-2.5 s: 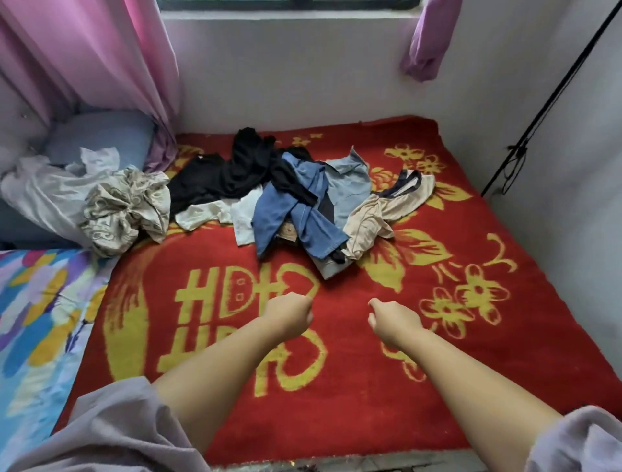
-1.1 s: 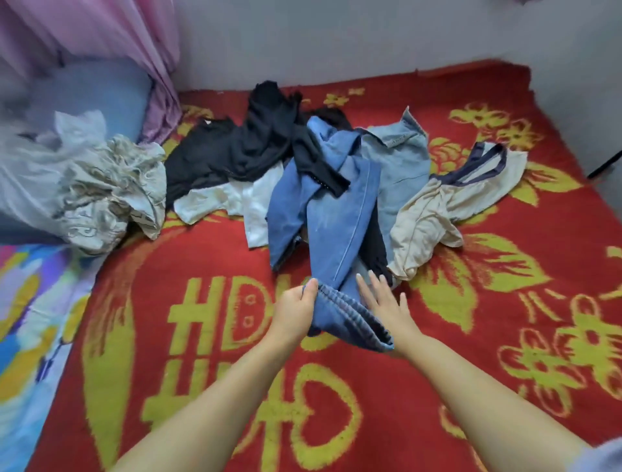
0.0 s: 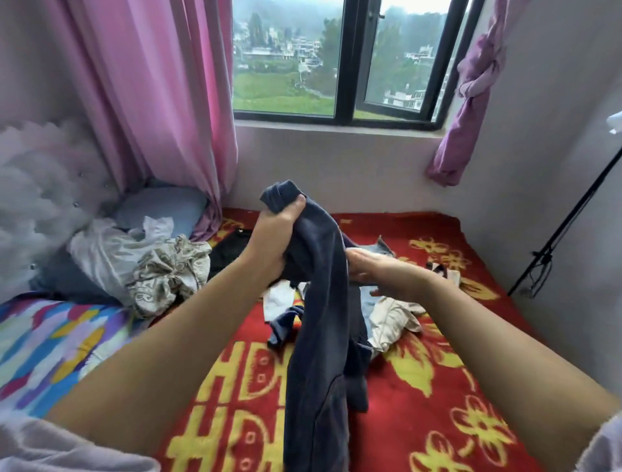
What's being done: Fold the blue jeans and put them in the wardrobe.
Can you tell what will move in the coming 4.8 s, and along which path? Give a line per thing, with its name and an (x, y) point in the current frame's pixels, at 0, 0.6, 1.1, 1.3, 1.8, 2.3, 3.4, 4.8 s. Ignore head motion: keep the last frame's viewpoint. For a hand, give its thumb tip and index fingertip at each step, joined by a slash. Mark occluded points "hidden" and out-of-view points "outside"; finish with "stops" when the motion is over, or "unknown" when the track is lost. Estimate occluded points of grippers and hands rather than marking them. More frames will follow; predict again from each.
blue jeans: (321, 331) (296, 323) (283, 285) (300, 332) (309, 402) (339, 417) (360, 385) (311, 401)
left hand: (297, 195)/(294, 209) (278, 171)/(289, 180) (179, 173)/(193, 172) (132, 229)/(148, 225) (240, 360)/(243, 360) outside (319, 466)/(330, 463) (262, 452)/(272, 459)
right hand: (338, 249)/(330, 256) (277, 316)/(309, 271) (361, 303)/(360, 308) (372, 317)/(372, 321) (407, 378)/(397, 369) (426, 458)/(443, 458) (360, 441)/(356, 440) (301, 462)/(284, 465)

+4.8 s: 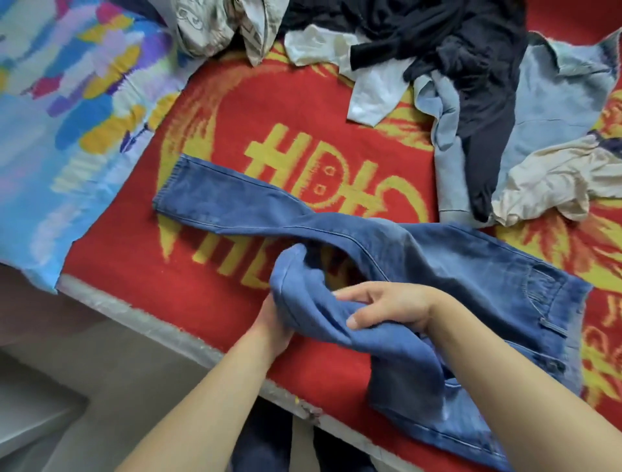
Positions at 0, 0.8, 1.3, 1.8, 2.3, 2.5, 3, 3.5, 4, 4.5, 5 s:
blue jeans: (398, 277) (337, 290) (335, 279) (319, 272) (287, 289) (304, 307) (315, 316) (351, 328) (353, 343) (372, 350) (351, 344)
left hand: (293, 276)/(303, 287) (74, 257)/(78, 262) (228, 184)/(244, 168) (160, 119)/(165, 112) (104, 247)/(129, 243) (116, 285)/(134, 267) (371, 321)/(364, 293) (367, 366)/(379, 350) (361, 401)/(366, 380) (404, 428)/(419, 416) (312, 387)/(330, 375)
right hand: (338, 326)/(313, 314) (314, 311)/(311, 307) (359, 236)/(360, 214) (346, 214)/(349, 203) (272, 310)/(257, 298) (268, 334)/(259, 312) (476, 277)/(453, 253) (546, 350)/(546, 336) (544, 420)/(538, 404) (576, 415)/(579, 405) (567, 428)/(568, 423)

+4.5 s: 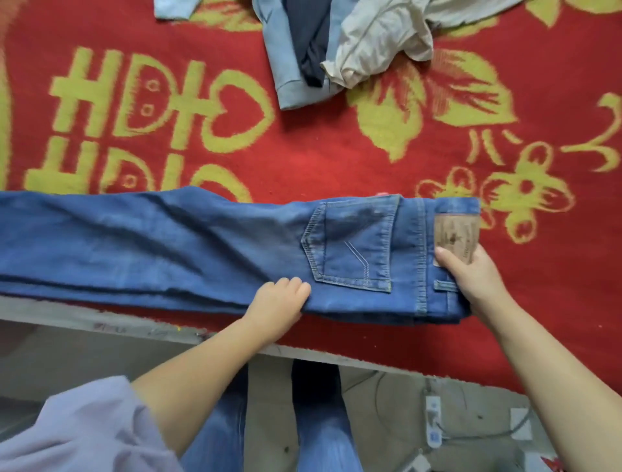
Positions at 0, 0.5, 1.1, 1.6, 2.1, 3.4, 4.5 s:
blue jeans: (219, 253) (217, 259) (201, 253) (142, 250) (136, 252) (111, 248) (94, 243)
left hand: (285, 320)/(294, 303) (196, 313)/(208, 296) (288, 225)/(298, 233) (208, 247)/(192, 238) (227, 247)/(216, 208) (44, 243)/(33, 245) (32, 266)/(15, 267)
right hand: (435, 251)/(440, 242) (446, 270)/(451, 267) (418, 233)/(416, 218) (192, 270)/(189, 259) (282, 225)/(295, 188) (65, 186)/(91, 185) (17, 147)/(31, 152)

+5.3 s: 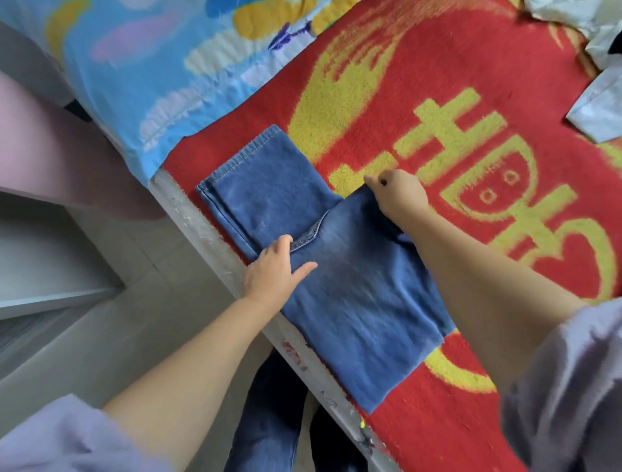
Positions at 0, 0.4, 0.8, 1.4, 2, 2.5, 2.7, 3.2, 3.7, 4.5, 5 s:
blue jeans: (345, 277) (338, 265) (338, 265) (274, 191) (241, 177) (241, 177) (227, 164) outside outside outside outside
left hand: (312, 258)/(284, 235) (403, 384)/(382, 315) (384, 375)/(384, 319) (181, 153)/(185, 140) (246, 192)/(204, 145) (291, 261)/(267, 209) (235, 229)/(226, 182) outside unknown
right hand: (372, 172)/(384, 196) (442, 338)/(397, 309) (454, 319)/(415, 290) (298, 88)/(287, 65) (299, 165)/(266, 127) (330, 228)/(294, 203) (281, 193)/(240, 167) outside outside outside outside

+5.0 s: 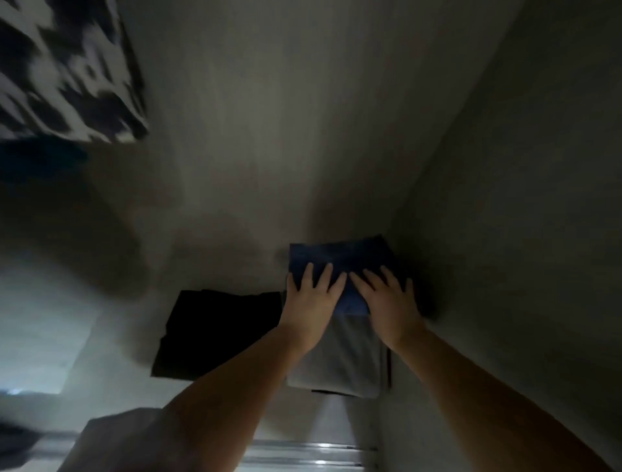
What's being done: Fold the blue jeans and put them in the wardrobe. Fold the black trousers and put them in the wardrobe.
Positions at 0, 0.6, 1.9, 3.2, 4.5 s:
blue jeans: (342, 272) (340, 327) hidden hidden hidden
left hand: (324, 308)/(339, 271) (318, 390)/(332, 353) unknown
right hand: (366, 303)/(353, 269) (354, 391)/(349, 356) unknown

